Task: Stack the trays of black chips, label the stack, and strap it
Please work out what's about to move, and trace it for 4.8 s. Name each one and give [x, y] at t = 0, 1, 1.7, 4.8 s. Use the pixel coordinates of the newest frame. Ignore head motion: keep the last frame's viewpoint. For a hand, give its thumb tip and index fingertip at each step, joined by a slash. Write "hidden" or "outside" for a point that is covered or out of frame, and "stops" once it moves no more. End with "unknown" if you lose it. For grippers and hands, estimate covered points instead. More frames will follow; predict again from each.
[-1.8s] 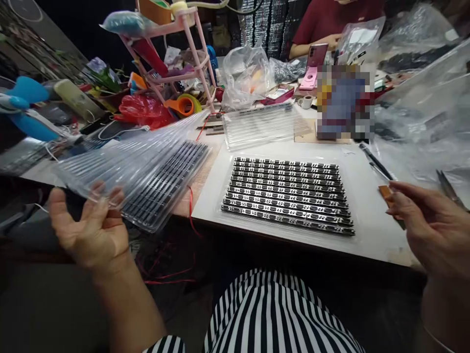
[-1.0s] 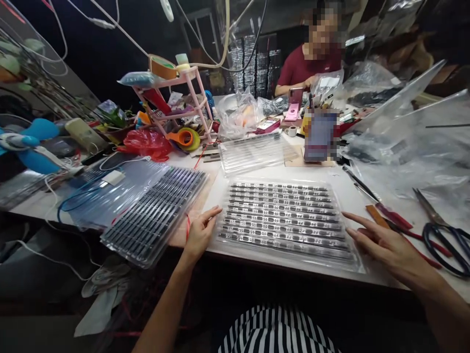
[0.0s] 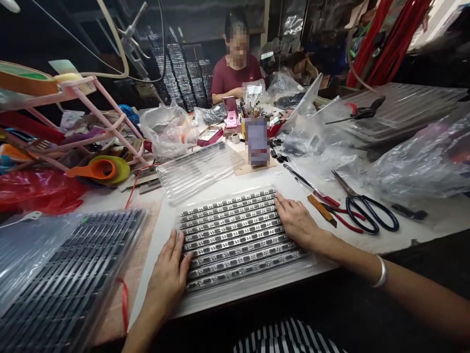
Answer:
tray of black chips: [236, 238] [256, 261] [242, 237] [242, 235]
clear plastic tray lid: [236, 236] [257, 246] [244, 233] [51, 298]
left hand: [188, 255]/[183, 233] [150, 294]/[158, 273] [184, 222]/[177, 240] [156, 216]/[166, 216]
right hand: [286, 213]/[273, 201] [319, 231]/[303, 223] [271, 199]/[280, 212] unknown

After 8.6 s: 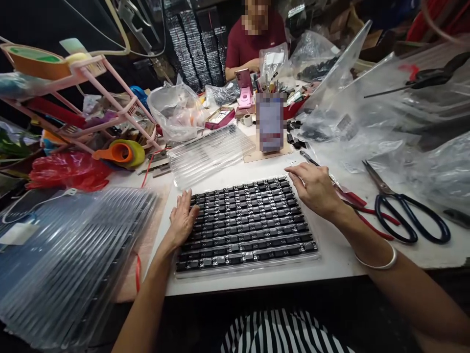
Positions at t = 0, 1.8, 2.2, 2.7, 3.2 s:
left hand: [196, 204]/[189, 190] [209, 273]/[180, 228] [209, 270]/[186, 228] [207, 261]/[176, 228] [221, 262]/[205, 235]

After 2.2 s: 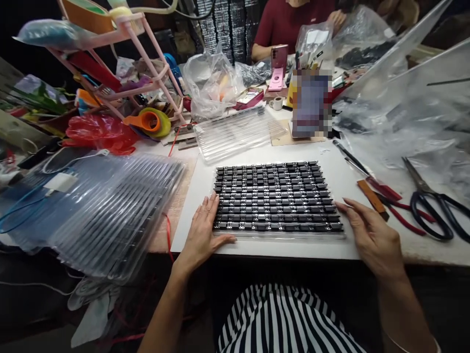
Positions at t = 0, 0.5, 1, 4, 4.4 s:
left hand: [236, 236]/[218, 195] [234, 229]/[207, 195] [248, 231]/[238, 203] [218, 223]/[202, 204] [218, 220]/[203, 205]

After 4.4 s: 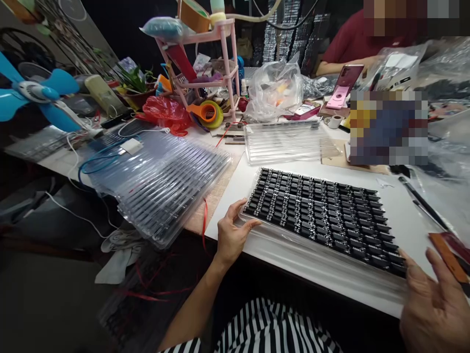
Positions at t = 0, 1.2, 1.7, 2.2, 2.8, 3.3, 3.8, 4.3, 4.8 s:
tray of black chips: [319, 216] [321, 213] [321, 213] [321, 213] [321, 213] [310, 214] [353, 284] [431, 344] outside
clear plastic tray lid: [175, 186] hidden hidden [158, 153] [314, 210] [303, 210] [331, 268] [378, 306] outside
right hand: [408, 267]/[428, 251] [406, 266]/[401, 244] [414, 270]/[403, 246] [417, 270]/[408, 248] [409, 242]/[400, 224] [387, 226]/[371, 208] outside outside outside

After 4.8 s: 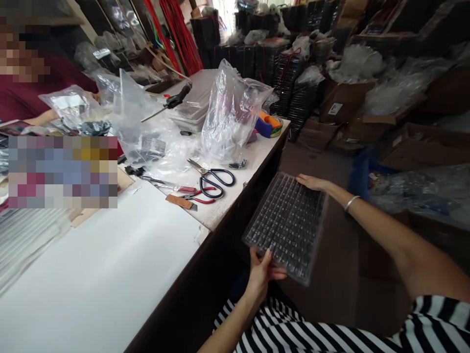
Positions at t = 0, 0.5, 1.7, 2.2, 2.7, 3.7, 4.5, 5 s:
covered tray of black chips: hidden hidden hidden hidden hidden hidden [120, 315] outside
left hand: [271, 248]/[265, 249] [254, 231]/[248, 229] [257, 234]/[253, 229] outside unknown
right hand: [295, 180]/[295, 181] [308, 181]/[309, 182] unknown

